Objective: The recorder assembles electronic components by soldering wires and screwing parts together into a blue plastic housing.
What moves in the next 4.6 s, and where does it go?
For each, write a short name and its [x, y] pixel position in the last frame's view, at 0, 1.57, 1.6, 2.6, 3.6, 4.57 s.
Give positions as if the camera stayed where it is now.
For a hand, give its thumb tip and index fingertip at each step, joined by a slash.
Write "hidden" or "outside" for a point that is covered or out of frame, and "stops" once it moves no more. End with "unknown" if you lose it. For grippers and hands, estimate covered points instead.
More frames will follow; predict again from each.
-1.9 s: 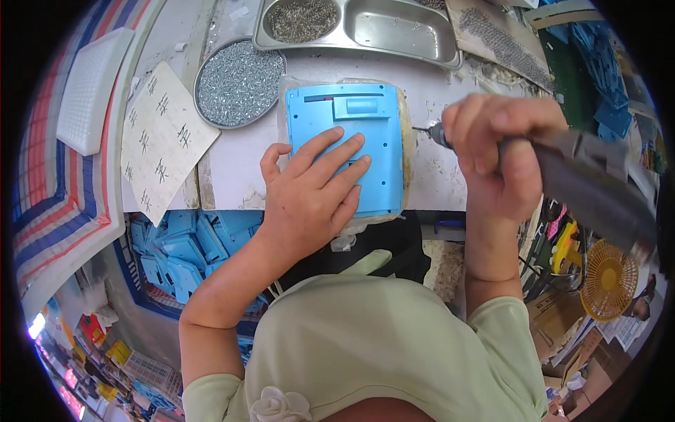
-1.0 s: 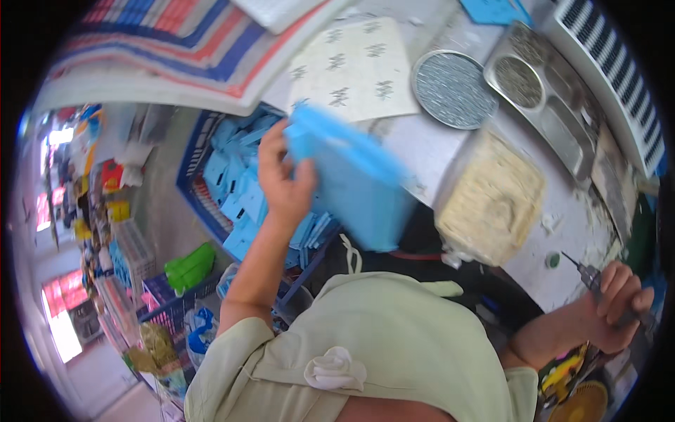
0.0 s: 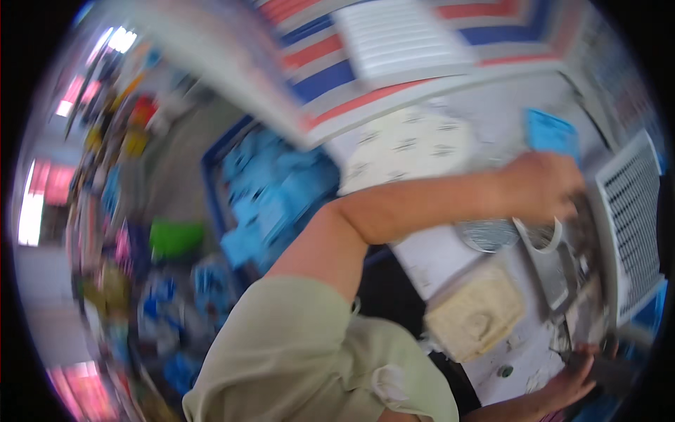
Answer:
dark grey electric screwdriver: [601, 369] hidden hidden [628, 342] hidden [619, 306]
open blue housing with circuit board: hidden hidden hidden [339, 241] [493, 316] [488, 308]
open blue housing with circuit board: hidden hidden hidden [330, 204] [442, 139] [442, 139]
left hand: [564, 217]/[572, 194] [240, 308]/[241, 307] [239, 309]/[240, 307] [281, 245]/[285, 205] [457, 316]/[473, 273] [430, 350]/[445, 351]
right hand: [589, 358]/[608, 351] [639, 306]/[635, 306] [642, 308]/[638, 308] [599, 342]/[611, 335] [521, 342]/[539, 313] [451, 349]/[468, 333]

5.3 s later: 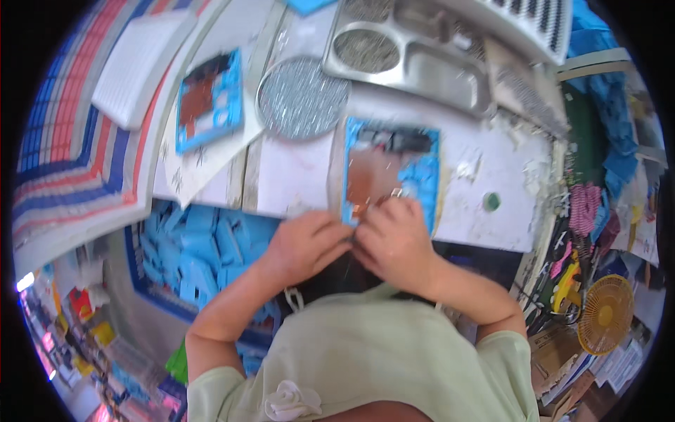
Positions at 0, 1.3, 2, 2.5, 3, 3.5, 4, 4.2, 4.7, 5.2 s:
small round black speaker: hidden [438, 200] [405, 217] stops
white plastic latch: hidden hidden hidden hidden [511, 155] [516, 158] [443, 196] [441, 204] [496, 226] [432, 201]
left hand: [344, 245]/[344, 233] [345, 245]/[348, 234] [343, 245]/[348, 232] [358, 195]/[368, 180] [421, 37]/[426, 34] [449, 71]/[446, 69] [402, 184]/[399, 181] [403, 193]/[403, 189] [412, 200]/[418, 192] [390, 186]/[390, 180]
right hand: [360, 253]/[364, 241] [455, 204]/[452, 194] [417, 229]/[411, 215] [511, 147]/[514, 144] [505, 159]/[508, 150] [506, 173]/[513, 149] [448, 214]/[451, 193] [444, 225]/[449, 206] [500, 245]/[488, 214] [440, 218]/[443, 199]

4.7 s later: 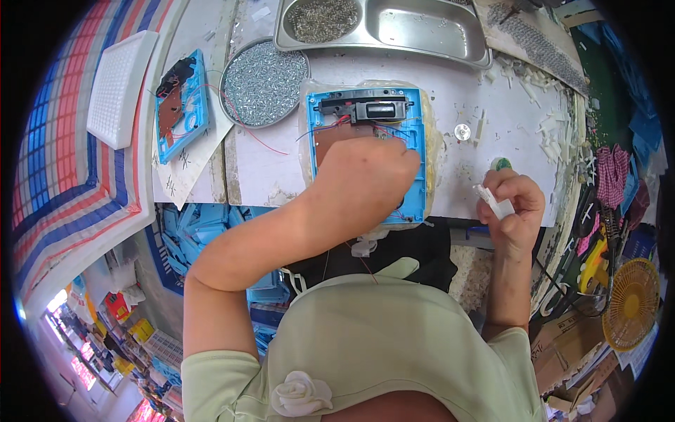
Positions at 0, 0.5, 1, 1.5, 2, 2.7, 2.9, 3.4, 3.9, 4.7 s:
white plastic latch: [499, 207] [415, 177] [401, 168] stops
small silver DC motor: hidden hidden hidden hidden [586, 144] [522, 170] [531, 159] [550, 184] [510, 172] [430, 199]
left hand: [401, 175]/[405, 165] [368, 163]/[364, 157] [373, 165]/[367, 160] [359, 162]/[355, 160] [383, 165]/[386, 156] [535, 153]/[509, 186] [520, 64]/[502, 57] [512, 46]/[512, 41] [550, 91]/[551, 85] [412, 221]/[411, 200]
right hand: [506, 230]/[493, 189] [434, 195]/[432, 174] [417, 185]/[417, 164] [448, 178]/[454, 139] [582, 139]/[593, 121] [518, 174]/[529, 168] [540, 167]/[540, 165] [546, 196]/[556, 169] [510, 186]/[512, 160] [431, 219]/[419, 173]

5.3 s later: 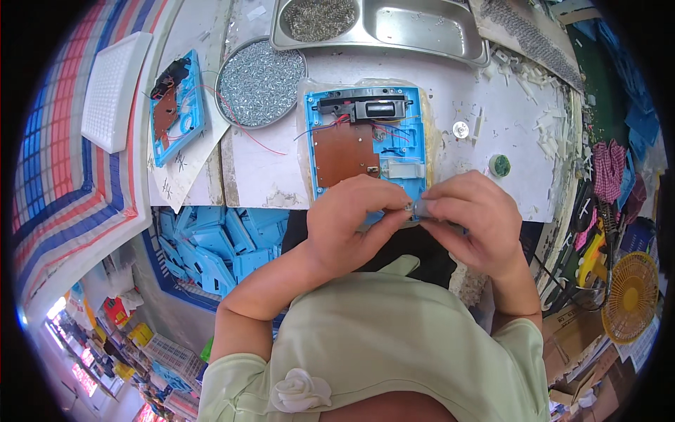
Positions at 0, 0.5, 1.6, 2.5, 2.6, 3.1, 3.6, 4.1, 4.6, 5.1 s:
small silver DC motor: [421, 209] [421, 210] [406, 139] hidden hidden hidden [409, 138] stops
black soldering iron: hidden hidden hidden hidden hidden hidden hidden [607, 242] [570, 232] [437, 102]
left hand: [404, 213]/[403, 203] [396, 210]/[395, 202] [348, 181]/[362, 161] [356, 179]/[362, 157] [352, 177]/[362, 152] [357, 194]/[371, 173] [386, 152]/[403, 136] [389, 145]/[395, 135] [387, 146]/[391, 138] [390, 151]/[386, 141]
right hand: [423, 220]/[427, 202] [424, 217]/[428, 207] [410, 149]/[415, 129] [373, 141]/[371, 131] [373, 141]/[369, 131] [373, 131]/[371, 120] [556, 151]/[562, 132] [611, 256]/[606, 246] [551, 232]/[580, 207] [408, 143]/[421, 97]

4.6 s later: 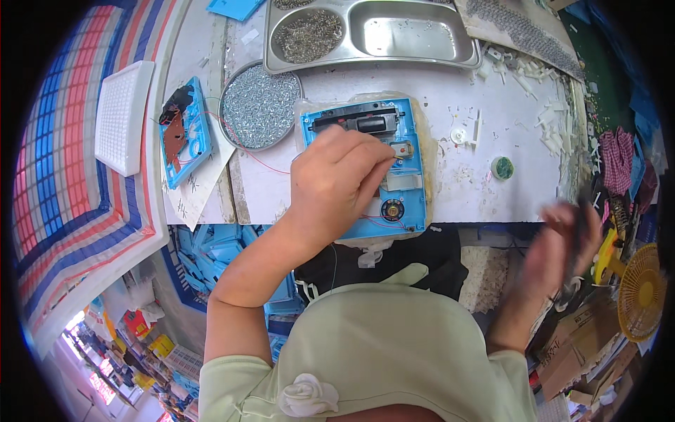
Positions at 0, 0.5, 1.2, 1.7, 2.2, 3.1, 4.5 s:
black soldering iron: [578, 232] [423, 119] [489, 211] [475, 212] [474, 211] [482, 203] [471, 204]
right hand: [557, 234]/[587, 205] [403, 155]/[409, 109] [482, 222]/[492, 201] [466, 224]/[474, 202] [466, 223]/[475, 201] [474, 215]/[482, 192] [461, 212]/[467, 193]

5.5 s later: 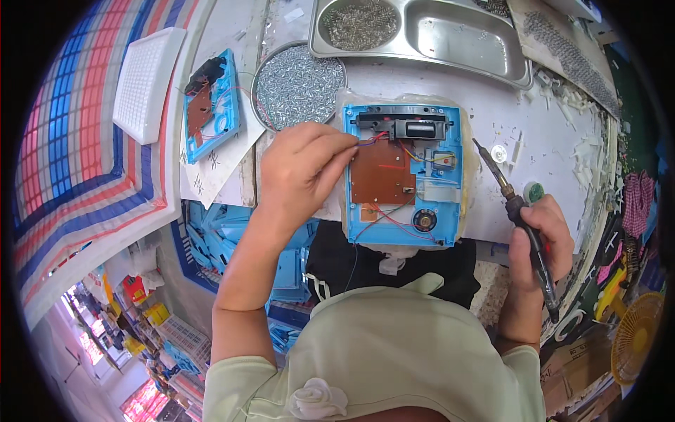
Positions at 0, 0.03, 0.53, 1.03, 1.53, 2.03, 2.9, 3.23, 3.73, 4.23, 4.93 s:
black soldering iron: [520, 215] [520, 215] [516, 214] [443, 138] [450, 125] [455, 127] [505, 186] [477, 210] [475, 208] [477, 212] [482, 214]
left hand: [345, 155]/[349, 138] [350, 153]/[355, 139] [404, 178]/[407, 172] [411, 168]/[413, 160] [409, 164]/[413, 157] [403, 163]/[405, 155] [395, 160]/[393, 151] [396, 159]/[392, 152] [395, 158]/[391, 151] [396, 159]/[391, 151] [393, 154]/[390, 149]
right hand: [513, 225]/[529, 208] [513, 226]/[529, 209] [502, 224]/[519, 203] [432, 171]/[436, 128] [432, 155]/[444, 114] [433, 157]/[447, 115] [486, 206]/[505, 179] [464, 222]/[475, 204] [461, 217]/[467, 205] [467, 221]/[465, 213] [472, 221]/[476, 211]

